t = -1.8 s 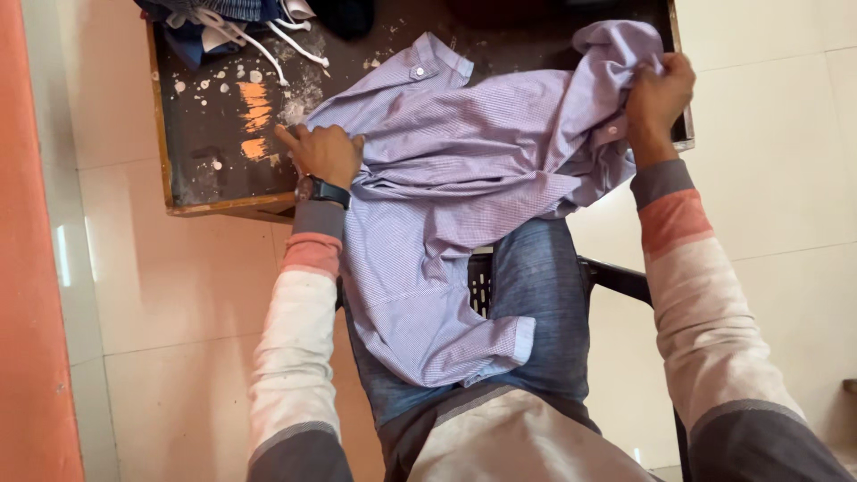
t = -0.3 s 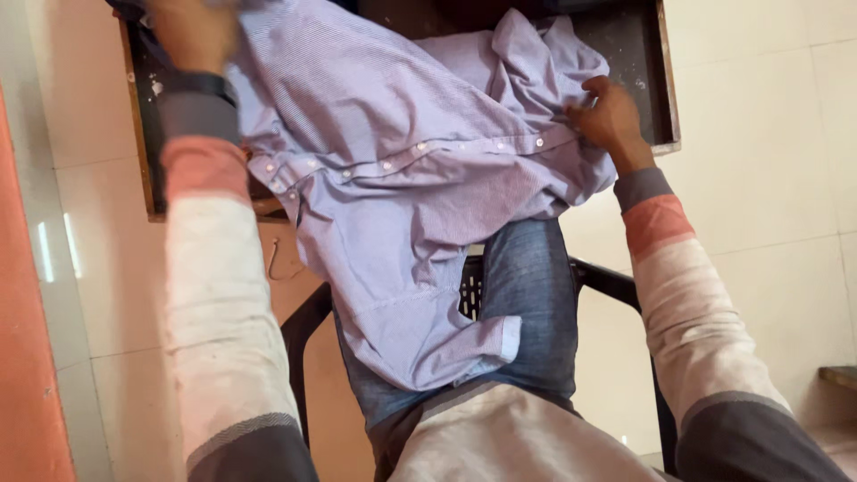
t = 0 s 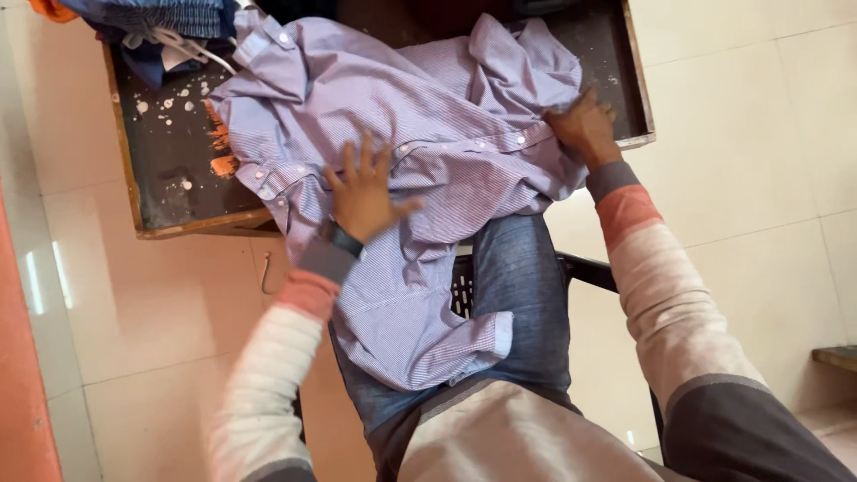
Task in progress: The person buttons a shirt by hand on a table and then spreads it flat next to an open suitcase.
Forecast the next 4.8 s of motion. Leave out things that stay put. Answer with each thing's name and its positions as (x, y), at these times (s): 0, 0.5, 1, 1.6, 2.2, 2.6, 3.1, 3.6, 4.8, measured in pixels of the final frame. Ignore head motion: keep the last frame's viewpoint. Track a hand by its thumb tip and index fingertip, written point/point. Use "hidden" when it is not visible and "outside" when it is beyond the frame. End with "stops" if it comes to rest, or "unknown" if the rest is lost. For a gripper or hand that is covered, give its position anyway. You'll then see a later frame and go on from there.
lavender button-up shirt: (402, 174) (411, 167) (405, 165) (407, 169) (397, 176) (392, 166) (411, 175) (420, 187) (399, 178)
left hand: (420, 204)/(381, 138) (428, 232)/(431, 221) (404, 207)/(382, 207) (299, 166)/(300, 158) (368, 163)/(346, 161) (360, 134)/(336, 139) (348, 64)/(352, 42) (305, 88)/(290, 78) (315, 94)/(307, 99)
right hand: (542, 115)/(594, 85) (572, 81)/(584, 32) (553, 139)/(569, 128) (595, 120)/(631, 108) (553, 123)/(569, 133) (546, 71)/(563, 63) (595, 71)/(597, 60) (596, 129)/(592, 125) (504, 91)/(500, 72)

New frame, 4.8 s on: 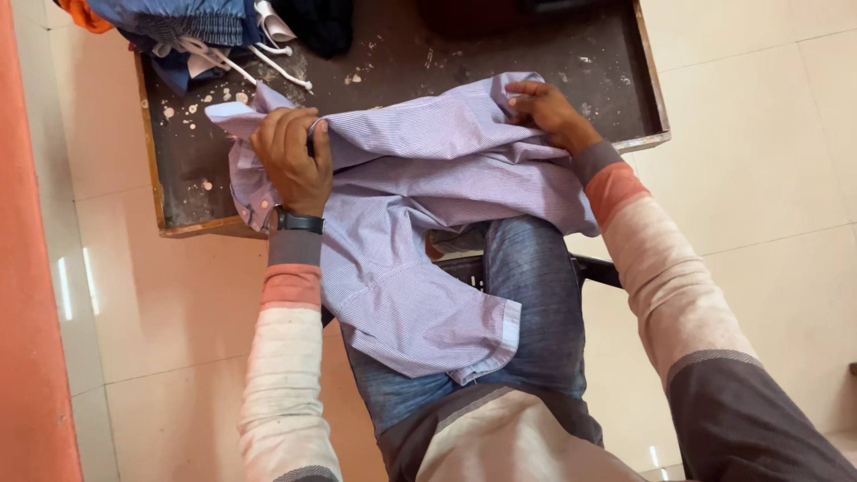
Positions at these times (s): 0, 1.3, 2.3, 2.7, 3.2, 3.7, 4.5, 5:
lavender button-up shirt: (408, 194) (419, 214) (442, 196) (431, 183) (435, 173) (431, 171) (431, 180) (426, 181)
left hand: (323, 117)/(316, 122) (294, 199)/(284, 171) (282, 34)/(271, 9) (455, 187)/(443, 158) (442, 221)/(436, 184) (438, 211)/(434, 182) (397, 129)/(376, 90) (393, 116)/(364, 76)
right hand: (512, 104)/(508, 86) (614, 168)/(612, 163) unknown

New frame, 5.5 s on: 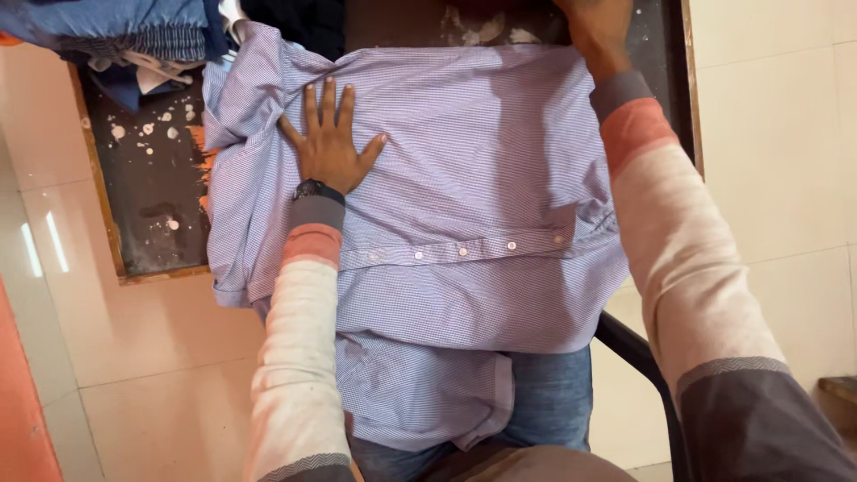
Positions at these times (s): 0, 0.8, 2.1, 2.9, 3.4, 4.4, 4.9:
lavender button-up shirt: (422, 214) (429, 209) (435, 171) (432, 228) (452, 201) (461, 188) (464, 188)
left hand: (383, 138)/(346, 87) (363, 128)/(338, 76) (331, 172)/(341, 189) (325, 375)/(317, 359) (353, 174)/(325, 166) unknown

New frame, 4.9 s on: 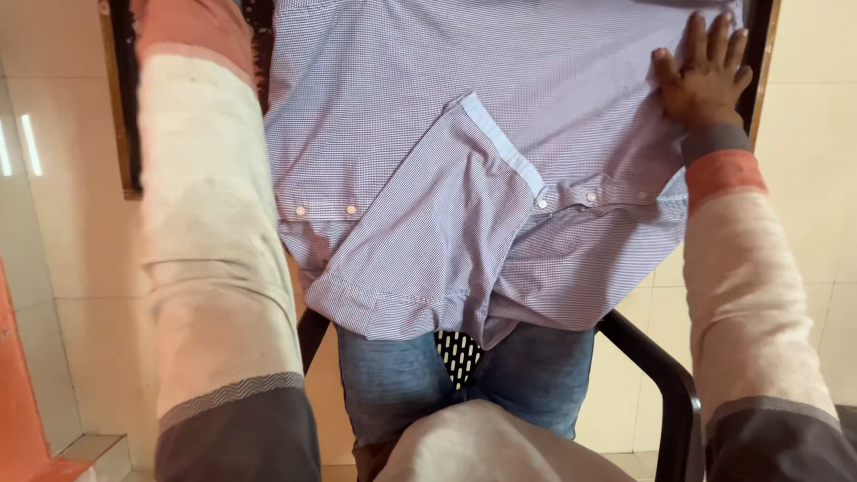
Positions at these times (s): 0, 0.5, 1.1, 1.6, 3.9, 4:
lavender button-up shirt: (482, 154) (486, 130) (472, 133) (506, 161) (490, 130) (492, 125)
right hand: (656, 55)/(701, 14) (654, 38)/(697, 7) (644, 29)/(687, 0) (556, 51)/outside (490, 67)/(505, 36) (490, 63)/(505, 34)

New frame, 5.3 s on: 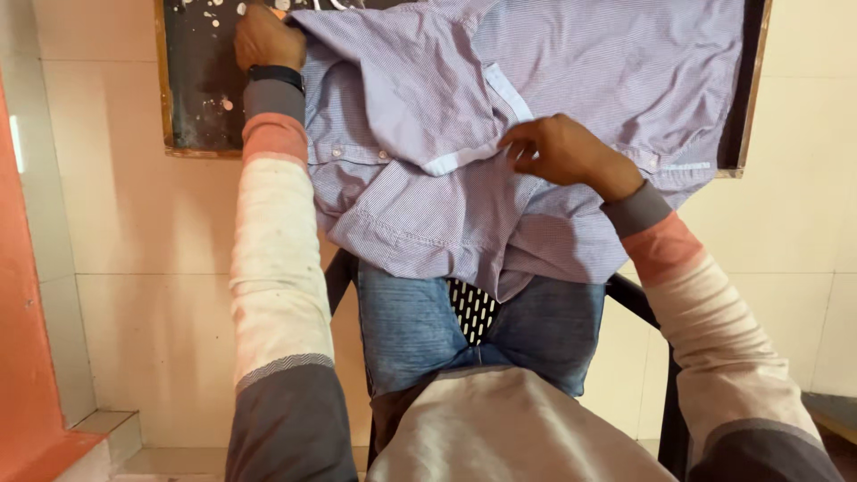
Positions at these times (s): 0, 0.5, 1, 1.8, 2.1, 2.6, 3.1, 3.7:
lavender button-up shirt: (509, 134) (519, 127) (506, 122) (501, 102) (489, 109) (503, 131) (506, 153) (506, 149)
left hand: (294, 26)/(275, 17) (388, 74)/(388, 65) (336, 22)/outside outside (376, 53)/(348, 53) (366, 175)/(351, 169) (333, 208)/(318, 192) (428, 150)/(412, 118)
right hand: (513, 164)/(506, 147) (501, 107)/(504, 98) (490, 24)/(491, 38) (454, 35)/(456, 16) (404, 179)/(411, 161) (475, 252)/(478, 230) (546, 251)/(550, 241) (513, 316)/(492, 306)

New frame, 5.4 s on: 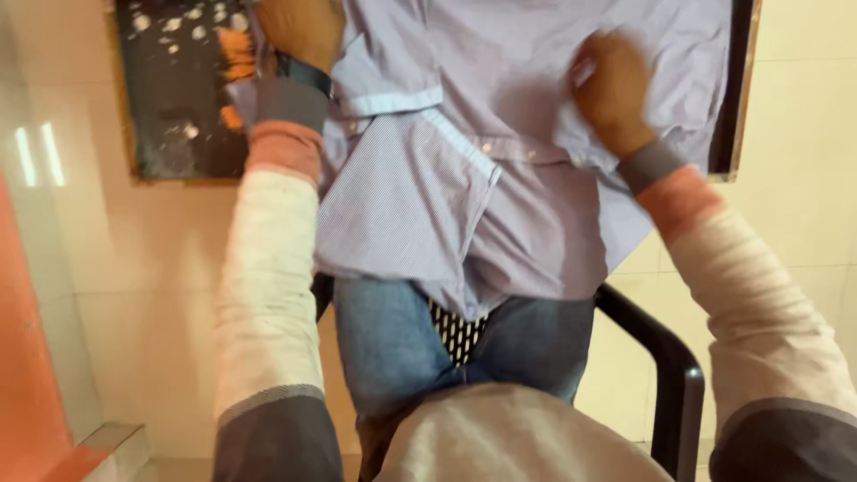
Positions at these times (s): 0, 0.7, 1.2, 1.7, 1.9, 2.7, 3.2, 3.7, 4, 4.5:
lavender button-up shirt: (489, 134) (476, 158) (488, 157) (475, 156) (468, 152) (468, 166) (460, 151) (453, 138) (450, 131) (445, 120)
left hand: (343, 14)/(318, 7) (312, 196)/(288, 185) (272, 167)/(265, 168) (270, 139)/(239, 137) (345, 203)/(306, 169) (430, 245)/(406, 216) (482, 260)/(481, 248) (464, 212)/(464, 212) (445, 192)/(457, 188) (430, 190)/(442, 184)
right hand: (583, 70)/(592, 59) (441, 261)/(439, 219) (450, 267)/(435, 251) (428, 269)/(418, 237) (433, 256)/(433, 228) (538, 275)/(542, 239) (567, 214)/(573, 193) (615, 117)/(608, 109) (580, 175)/(583, 132) (698, 69)/(701, 64)

